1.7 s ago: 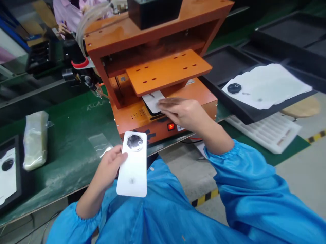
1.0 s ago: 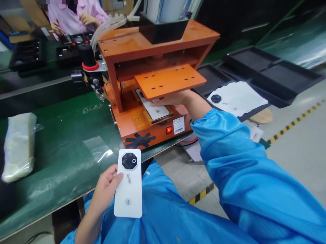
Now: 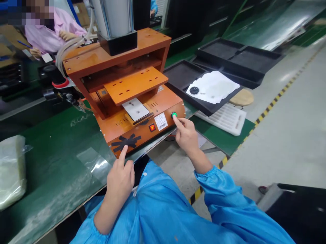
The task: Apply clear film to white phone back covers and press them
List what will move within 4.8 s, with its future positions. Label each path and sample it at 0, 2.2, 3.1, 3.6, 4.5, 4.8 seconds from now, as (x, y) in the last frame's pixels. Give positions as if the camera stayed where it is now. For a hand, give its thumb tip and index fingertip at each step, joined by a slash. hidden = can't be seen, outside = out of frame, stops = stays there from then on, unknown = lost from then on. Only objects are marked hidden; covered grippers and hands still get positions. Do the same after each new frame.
white phone back cover: hidden hidden outside (56, 190) stops
left hand: (130, 166)/(133, 170) outside outside (51, 201)/(46, 196) (92, 161)/(91, 162) (95, 164)/(95, 159)

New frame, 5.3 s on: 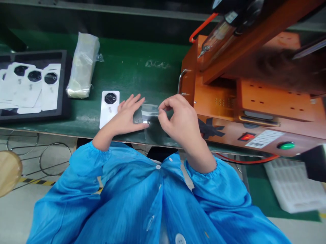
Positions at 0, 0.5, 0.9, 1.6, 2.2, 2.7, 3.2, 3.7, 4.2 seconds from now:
white phone back cover: (110, 109) (109, 110) (109, 111) (114, 117) (114, 116) (114, 116) (113, 116) (113, 116) (105, 129)
clear film piece: (150, 113) (140, 111) (127, 109) (112, 107) (112, 107) (112, 106) (111, 106) (113, 107) hidden
left hand: (148, 125)/(147, 100) (119, 110)/(119, 117) (108, 117)/(107, 110) (122, 136)/(115, 123) (122, 136)/(116, 123) (122, 136)/(116, 123) (121, 136)/(116, 123) (121, 136)/(116, 123) (86, 126)/(85, 116)
right hand: (163, 112)/(161, 113) (135, 107)/(137, 107) (119, 102)/(125, 107) (114, 104)/(118, 107) (117, 103)/(119, 107) (117, 104)/(119, 107) (117, 105)/(118, 107) (120, 103)/(119, 99) (112, 147)/(111, 141)

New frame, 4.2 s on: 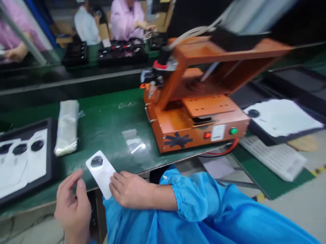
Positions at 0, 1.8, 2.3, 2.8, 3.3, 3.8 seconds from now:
white phone back cover: hidden (203, 99) (188, 169) (187, 151) (300, 115) (281, 118)
white phone back cover: (103, 174) (209, 109) (201, 104) (204, 106) (215, 104) (215, 104)
left hand: (85, 179)/(83, 170) (196, 89)/(192, 92) (189, 157)/(182, 162) (187, 146)/(180, 148) (194, 156)/(192, 151) (176, 144)/(167, 139)
right hand: (115, 191)/(111, 185) (221, 115)/(209, 110) (213, 118)/(204, 114) (208, 119)/(205, 114) (311, 118)/(300, 117) (276, 117)/(286, 108)

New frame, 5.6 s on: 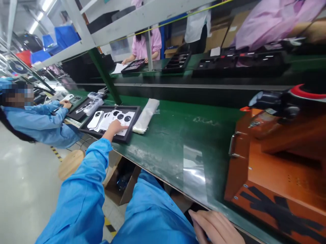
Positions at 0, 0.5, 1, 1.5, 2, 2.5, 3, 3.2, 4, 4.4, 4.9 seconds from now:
white phone back cover: hidden (116, 120) (144, 132) (168, 152) stops
clear film piece: hidden hidden (197, 159) (197, 159) (191, 155) (192, 156) (194, 153) (192, 151) (169, 141) (170, 142) (171, 142)
left hand: (124, 124)/(121, 123) (116, 120)/(113, 122) (141, 129)/(140, 129) (183, 140)/(185, 135) (190, 149)/(192, 147) (195, 157)/(202, 145) (189, 157)/(192, 149) (176, 151)/(174, 153) (164, 162)/(163, 151) stops

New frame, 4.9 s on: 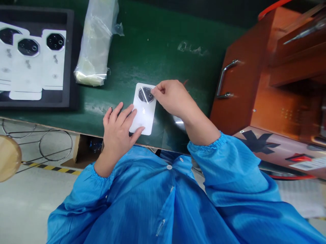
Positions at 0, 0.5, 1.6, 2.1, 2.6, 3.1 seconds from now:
white phone back cover: (143, 109) (142, 109) (199, 174) outside outside outside
left hand: (144, 127)/(139, 111) (143, 127)/(139, 111) (194, 99)/(183, 96) outside/(319, 126) outside/(321, 121) outside
right hand: (152, 91)/(157, 97) (149, 94)/(154, 98) (296, 232)/(257, 201) unknown

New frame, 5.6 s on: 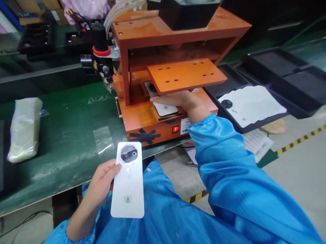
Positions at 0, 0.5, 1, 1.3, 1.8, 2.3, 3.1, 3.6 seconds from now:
white phone back cover: (128, 180) (125, 177) (124, 181) (124, 180) (139, 176) (138, 180) (150, 171) hidden
left hand: (123, 163)/(127, 171) (119, 162)/(122, 167) (118, 167)/(122, 170) (117, 165)/(121, 168) (136, 167)/(127, 179) (136, 172)/(127, 183) (145, 166)/(138, 177) (139, 155)/(137, 163)

